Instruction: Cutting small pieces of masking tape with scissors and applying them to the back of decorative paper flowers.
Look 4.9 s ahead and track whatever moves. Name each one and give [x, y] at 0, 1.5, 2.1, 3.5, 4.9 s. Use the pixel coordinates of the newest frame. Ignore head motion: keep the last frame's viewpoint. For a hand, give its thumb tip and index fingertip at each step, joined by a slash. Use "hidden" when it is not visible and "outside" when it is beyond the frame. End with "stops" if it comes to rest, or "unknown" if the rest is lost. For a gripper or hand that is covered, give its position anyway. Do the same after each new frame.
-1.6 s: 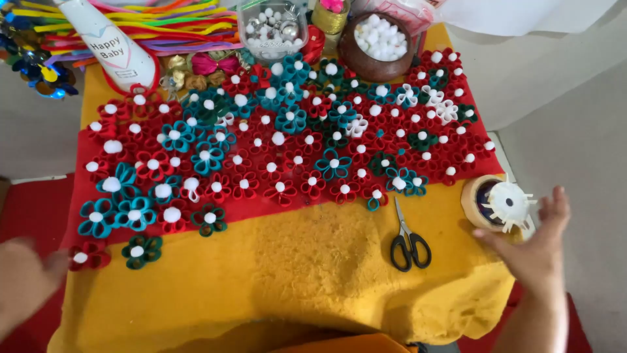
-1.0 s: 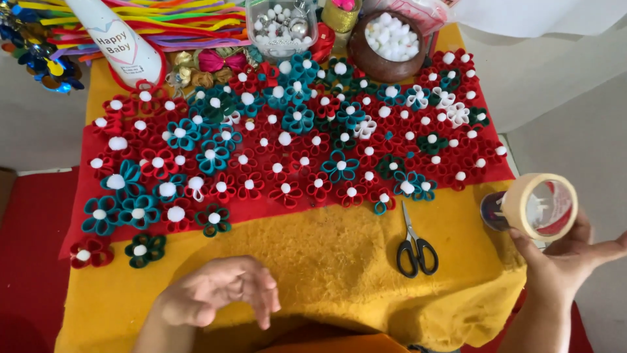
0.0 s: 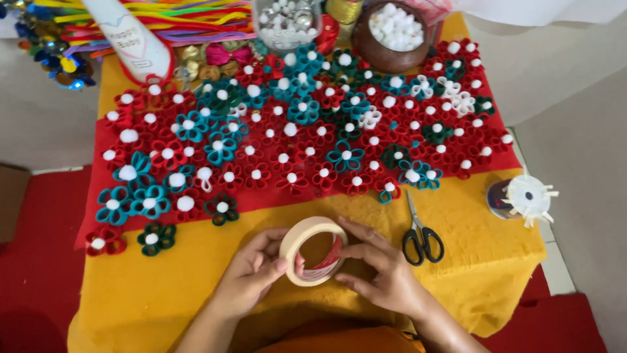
masking tape roll: [313, 252] [335, 263] [341, 268] [344, 260] [328, 264]
left hand: [286, 263]/[297, 237] [346, 300]/[338, 292] [338, 295]/[336, 299] [337, 293]/[333, 295] [325, 285]/[320, 225]
right hand: [337, 279]/[338, 255] [356, 294]/[352, 246] [365, 269]/[357, 257] [364, 224]/[364, 227] [410, 256]/[430, 260]

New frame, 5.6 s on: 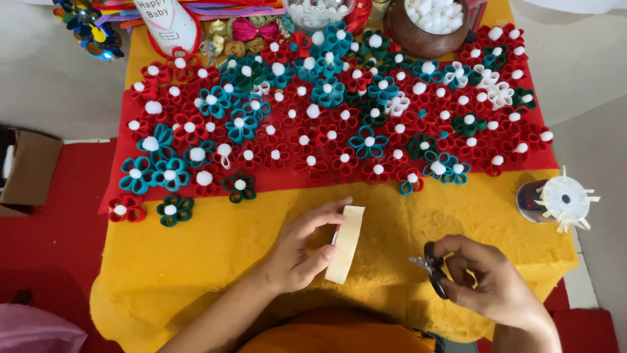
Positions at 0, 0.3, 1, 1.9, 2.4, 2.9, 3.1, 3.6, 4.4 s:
masking tape roll: [344, 244] [345, 254] [343, 251] [345, 251] [346, 252] [344, 254] [343, 254] [343, 255] [341, 262]
black-handled scissors: [431, 267] [405, 251] [402, 232] [396, 223] [397, 223] [397, 226] [397, 225] [394, 224] [401, 244]
left hand: [333, 248]/[342, 219] [337, 260]/[353, 220] [336, 260]/[347, 213] [341, 264]/[349, 215] [342, 266]/[348, 215] [341, 270]/[350, 216] [341, 270]/[348, 215] [341, 270]/[348, 217] [336, 276]/[341, 214]
right hand: [436, 278]/[432, 258] [415, 283]/[417, 244] [421, 262]/[427, 244] [418, 256]/[427, 238] [419, 257]/[429, 236] [421, 258]/[429, 237] [420, 257]/[427, 236] [415, 253]/[427, 236] [420, 270]/[400, 249]

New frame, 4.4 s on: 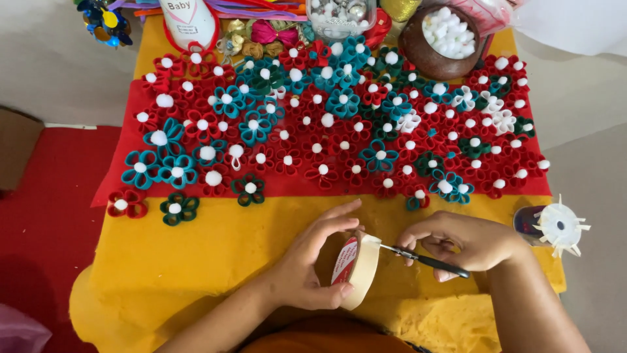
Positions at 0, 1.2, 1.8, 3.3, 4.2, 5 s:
black-handled scissors: [419, 258] [402, 266] [402, 266] [402, 266] [409, 251] [441, 157]
small cut strip of masking tape: [371, 239] [367, 239] [363, 235] [356, 214] [343, 217] [372, 178]
left hand: [350, 286]/[358, 224] [359, 303]/[359, 227] [359, 308]/[357, 232] [354, 310]/[362, 230] [341, 268]/[319, 204] [368, 199]/[379, 165]
right hand: [425, 284]/[405, 262] [365, 240]/[363, 243] [362, 237]/[363, 244] [380, 222]/[357, 207] [415, 270]/[423, 252] [391, 167]/[414, 146]

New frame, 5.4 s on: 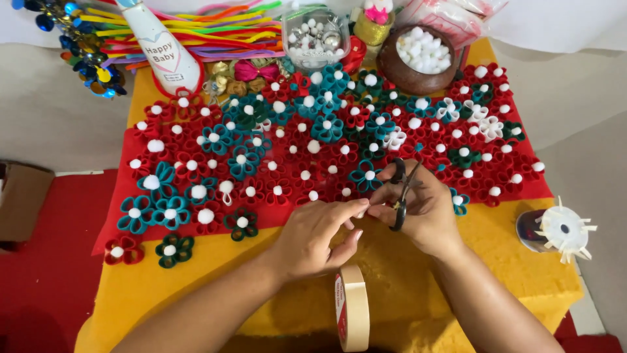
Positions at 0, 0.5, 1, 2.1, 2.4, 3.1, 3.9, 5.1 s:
black-handled scissors: [403, 193] [403, 197] [400, 200] [374, 241] [370, 238] [369, 236] [368, 233] [394, 210]
small cut strip of masking tape: [367, 208] [364, 212] [360, 216] [334, 204] [331, 205] [331, 202] [330, 200] [352, 233]
left hand: [358, 230]/[367, 201] [353, 222]/[355, 201] [358, 223]/[358, 221] [336, 209]/[330, 218] [332, 208]/[327, 219] [330, 207]/[326, 217] [331, 206]/[326, 215] [350, 246]/[350, 238]
right hand: [369, 213]/[382, 177] [371, 212]/[385, 179] [369, 215]/[383, 183] [362, 260]/[375, 257] [363, 257]/[373, 254] [363, 255]/[374, 252] [363, 253]/[376, 249] [359, 237]/[375, 187]

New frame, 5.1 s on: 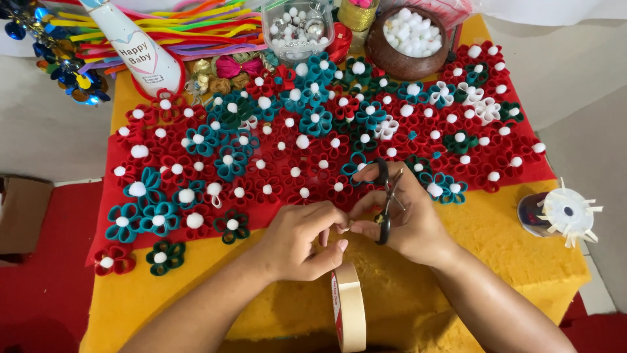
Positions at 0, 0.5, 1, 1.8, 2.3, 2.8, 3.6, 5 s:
black-handled scissors: [388, 201] [484, 213] outside outside [616, 249] [484, 263] [463, 245] [463, 245]
small cut strip of masking tape: [346, 227] hidden hidden [594, 241] hidden hidden hidden hidden
right hand: [354, 231]/[368, 178] [419, 229]/[442, 188] outside [597, 222]/outside [587, 217]/[619, 263] [486, 299]/[504, 244] [432, 234]/[434, 233] [531, 212]/[564, 214]

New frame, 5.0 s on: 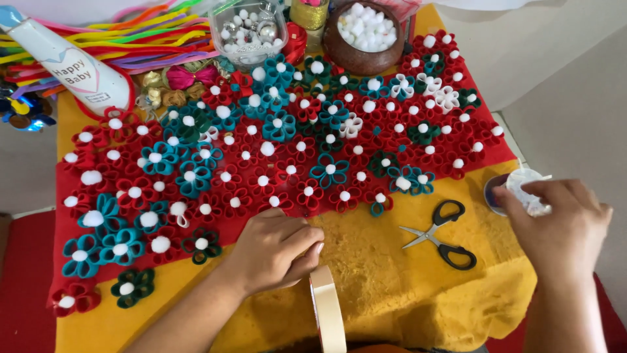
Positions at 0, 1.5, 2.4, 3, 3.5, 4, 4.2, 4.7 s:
right hand: [500, 191]/[529, 191] [504, 206]/[517, 204] [539, 240]/[552, 242] [528, 249]/[527, 250] [572, 224]/[570, 214] [527, 192]/[511, 205] [534, 200]/[511, 208] [540, 204]/[517, 203]

